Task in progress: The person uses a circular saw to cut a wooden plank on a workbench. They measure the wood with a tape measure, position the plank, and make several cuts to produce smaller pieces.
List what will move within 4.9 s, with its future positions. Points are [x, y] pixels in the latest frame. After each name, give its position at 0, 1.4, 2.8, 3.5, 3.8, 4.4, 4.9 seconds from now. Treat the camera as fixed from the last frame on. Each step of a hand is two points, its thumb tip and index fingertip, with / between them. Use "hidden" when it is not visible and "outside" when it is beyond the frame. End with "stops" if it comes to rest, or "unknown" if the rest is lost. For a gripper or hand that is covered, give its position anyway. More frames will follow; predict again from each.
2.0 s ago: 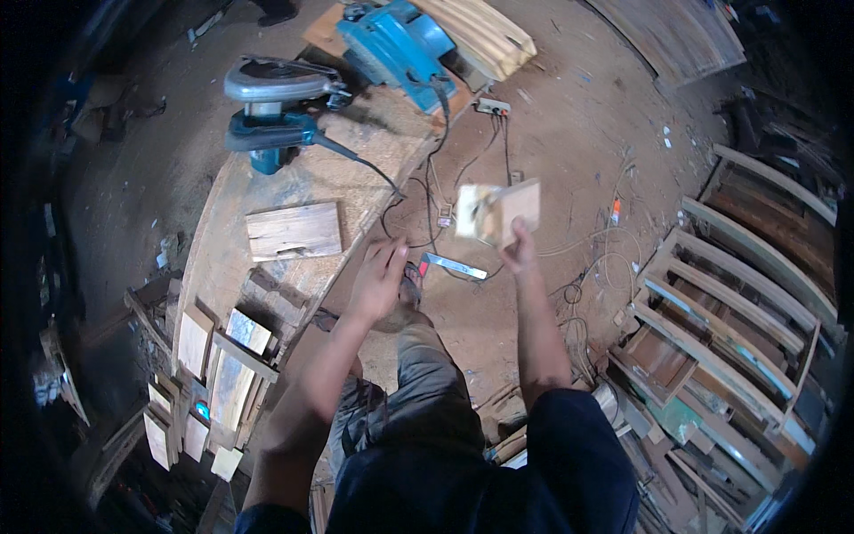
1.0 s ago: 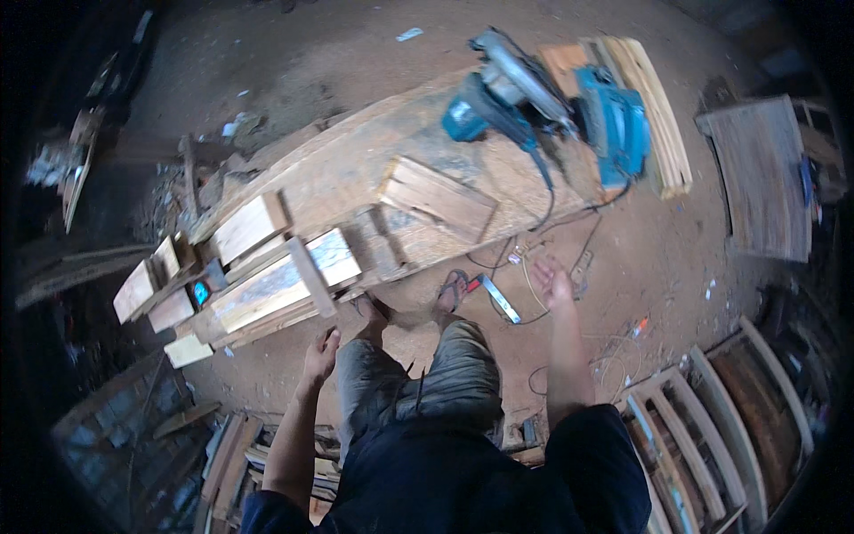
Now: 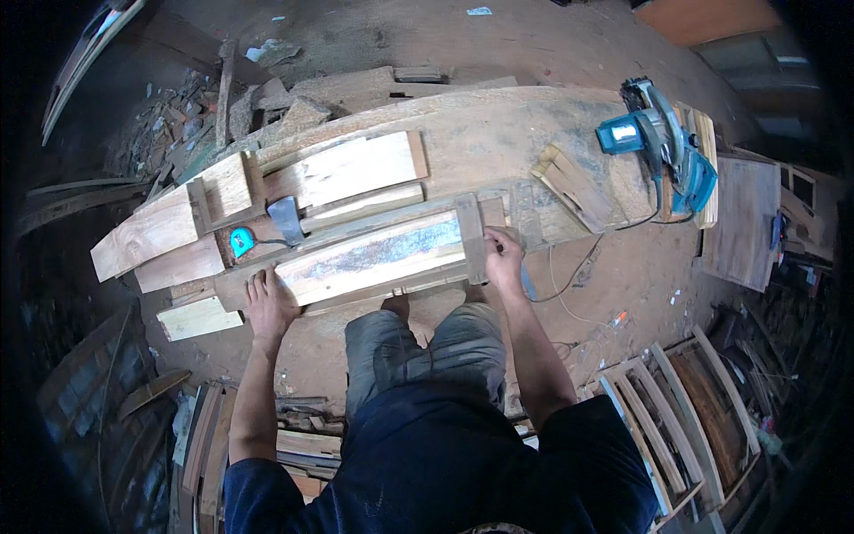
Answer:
long pale plank with blue-grey stain: [372, 258] [352, 279] [494, 223] [496, 220] [494, 218] [367, 260] [355, 265]
left hand: [299, 303]/[267, 263] [233, 305]/[250, 303] [379, 238]/[380, 241] [381, 237]/[382, 234] [376, 231]/[381, 232] [248, 272]/[250, 274] [261, 231]/[236, 231]
right hand: [489, 237]/[489, 228] [388, 281]/[377, 276] [587, 190]/[601, 179] [533, 240]/[527, 191] [530, 239]/[524, 190] [541, 238]/[548, 211] [439, 276]/[444, 250]

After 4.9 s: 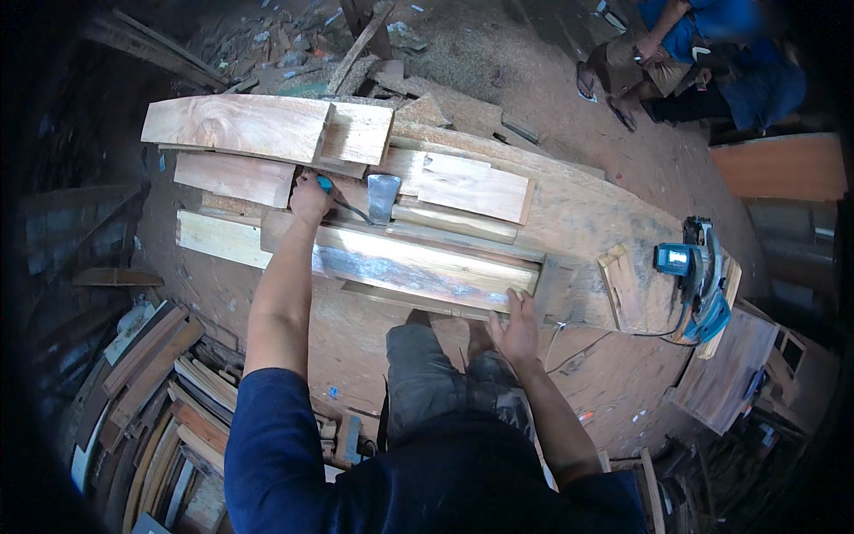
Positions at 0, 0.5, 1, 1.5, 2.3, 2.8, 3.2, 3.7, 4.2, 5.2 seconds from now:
long pale plank with blue-grey stain: [426, 270] [421, 272] [421, 272] [421, 272] [404, 271] [448, 291] [478, 288] [481, 286] [479, 287] [494, 291]
pink and turquoise tape measure: [322, 184] [363, 234] [440, 322] [518, 312] [513, 302] [560, 319] [584, 325] [547, 306] [615, 311] [597, 308]
left hand: [336, 191]/[309, 177] [382, 252]/[358, 217] [422, 311]/[427, 310] [274, 244]/[280, 246] [270, 233]/[282, 230] [302, 251]/[317, 252] [343, 260]/[344, 250] [355, 242]/[353, 236] [345, 239]/[344, 235] [335, 237]/[339, 236]
right hand: [496, 314]/[511, 294] [458, 284]/[457, 271] [421, 324]/[434, 310] [505, 314]/[503, 307] [502, 297]/[507, 288] [549, 312]/[548, 305] [575, 321]/[577, 312] [537, 307]/[539, 297] [603, 315]/[605, 301] [584, 315]/[589, 298]

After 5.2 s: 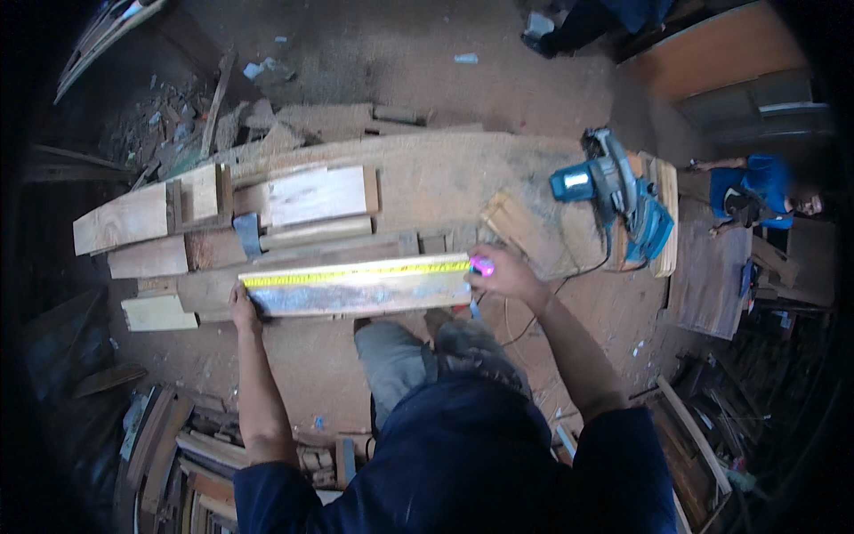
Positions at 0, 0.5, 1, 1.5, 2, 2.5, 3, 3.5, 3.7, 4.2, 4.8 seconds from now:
long pale plank with blue-grey stain: [358, 286] [364, 285] [303, 288] [304, 278] [336, 274] [353, 270] [355, 269] [363, 268] stops
pink and turquoise tape measure: [482, 267] [515, 268] [530, 237] [535, 244] [535, 244] [535, 244] [535, 244] [529, 243] [543, 237] stops
left hand: [238, 282]/[243, 279] [368, 297]/[347, 255] [307, 323]/[309, 276] [315, 307]/[294, 263] [259, 281]/[231, 279] [280, 279]/[247, 264] [367, 297]/[359, 249] [365, 298]/[354, 250] [364, 292]/[353, 249] [381, 376]/[377, 377] [304, 393]/[304, 396]
right hand: [470, 279]/[473, 259] [502, 279]/[498, 259] [517, 237]/[535, 221] [440, 267]/[456, 251] [428, 266]/[451, 251] [459, 257]/[467, 244] [455, 264]/[457, 255] [513, 252]/[527, 225] [527, 247]/[544, 221] [503, 372]/[505, 362] [510, 350]/[509, 352]

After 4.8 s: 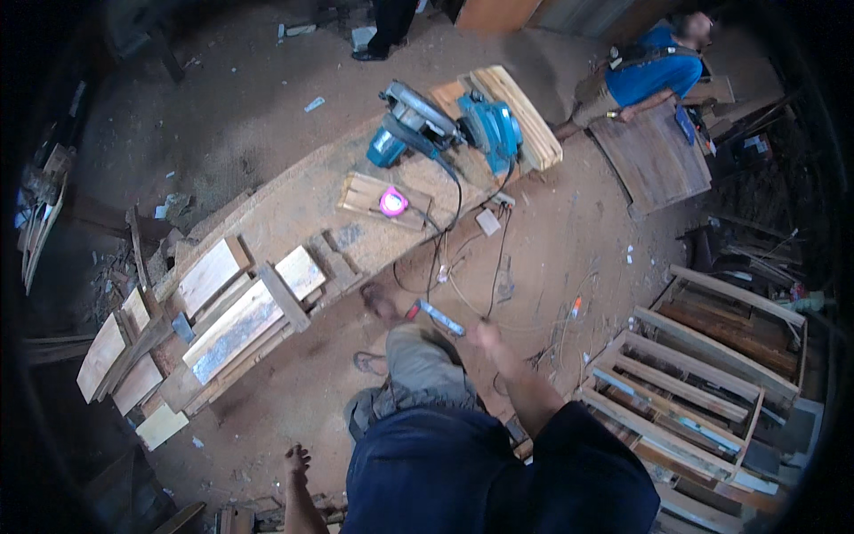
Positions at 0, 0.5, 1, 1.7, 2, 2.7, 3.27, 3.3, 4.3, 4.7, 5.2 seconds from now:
left hand: [297, 441]/[301, 445] [313, 421]/[320, 424] [371, 344]/[370, 345] [376, 373]/[377, 378] [369, 368]/[369, 372] [371, 369]/[371, 373] [371, 367]/[371, 371] [372, 367]/[373, 371] [372, 385]/[373, 389] [370, 375]/[368, 377] [378, 372]/[376, 377]
right hand: [467, 324]/[470, 327] [463, 300]/[467, 298] [604, 203]/[609, 195] [605, 154]/[605, 148] [608, 155]/[611, 152] [606, 155]/[609, 151] [599, 160]/[601, 156] [598, 160]/[600, 157] [591, 138]/[594, 134] stops

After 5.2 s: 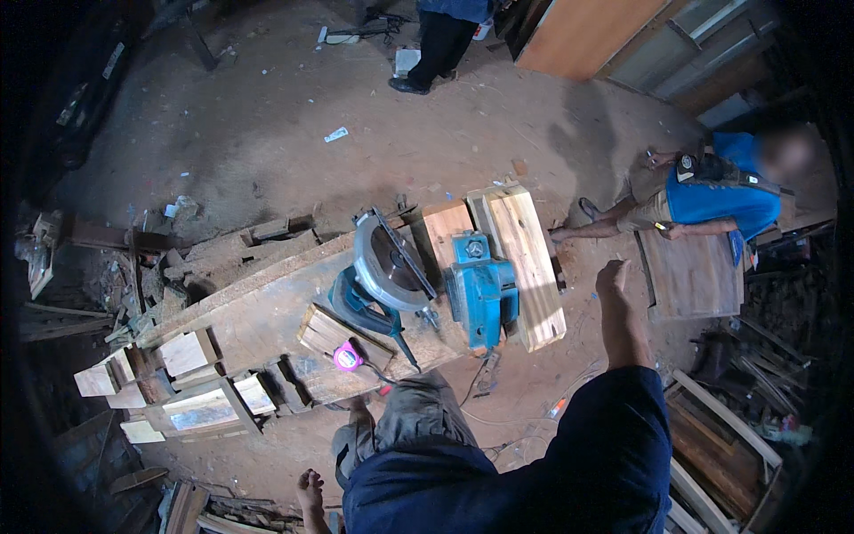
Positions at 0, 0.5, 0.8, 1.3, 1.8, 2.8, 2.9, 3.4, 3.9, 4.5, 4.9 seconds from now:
small yellow packet: [660, 226] [660, 226] [660, 226] [660, 226] [660, 226] [665, 239] [654, 241] [569, 256] [550, 283] stops
left hand: [312, 471]/[313, 470] [317, 470]/[317, 467] [317, 472]/[316, 469] [330, 474]/[329, 470] [349, 486]/[346, 482] [450, 493]/[445, 488] [448, 489]/[444, 486] [416, 477]/[418, 477] [321, 470]/[321, 465] [241, 439]/[235, 437] [190, 413]/[181, 414]
right hand: [605, 281]/[610, 271] [609, 280]/[614, 273] [603, 286]/[608, 278] [600, 282]/[604, 274] [619, 281]/[622, 274] [640, 232]/[643, 230] [630, 242]/[631, 241] [578, 275]/[581, 261] [543, 306]/[549, 294] [324, 374]/[329, 361] [287, 384]/[292, 374]

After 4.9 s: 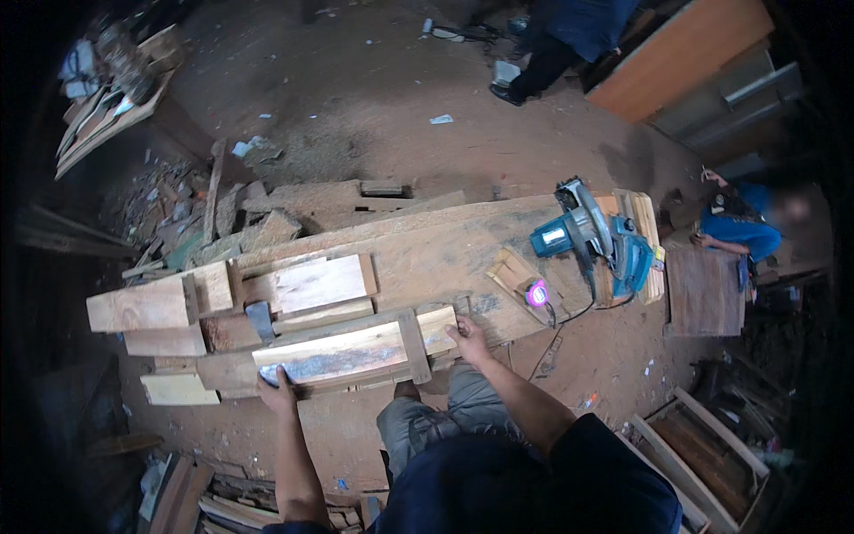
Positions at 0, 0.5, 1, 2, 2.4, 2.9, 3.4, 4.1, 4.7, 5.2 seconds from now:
long pale plank with blue-grey stain: [358, 350] [365, 346] [365, 346] [365, 346] [361, 341] [363, 340] [372, 346] stops
teal circular saw: [576, 227] [579, 224] [592, 229] [510, 376] [516, 389] [510, 390] [482, 387] [476, 388] [483, 385] [506, 370]
left hand: [279, 368]/[258, 370] [374, 374]/[358, 337] [373, 367]/[357, 329] [371, 368]/[357, 325] [300, 381]/[257, 351] [300, 379]/[261, 354] [399, 363]/[388, 322] stops
right hand: [447, 327]/[448, 318] [565, 256]/[585, 236] [586, 241]/[594, 228] [511, 403]/[514, 392] [527, 415]/[529, 400] [530, 415]/[525, 410] [516, 404]/[504, 401] [504, 403]/[493, 399] [508, 404]/[500, 399] [519, 392]/[515, 386]

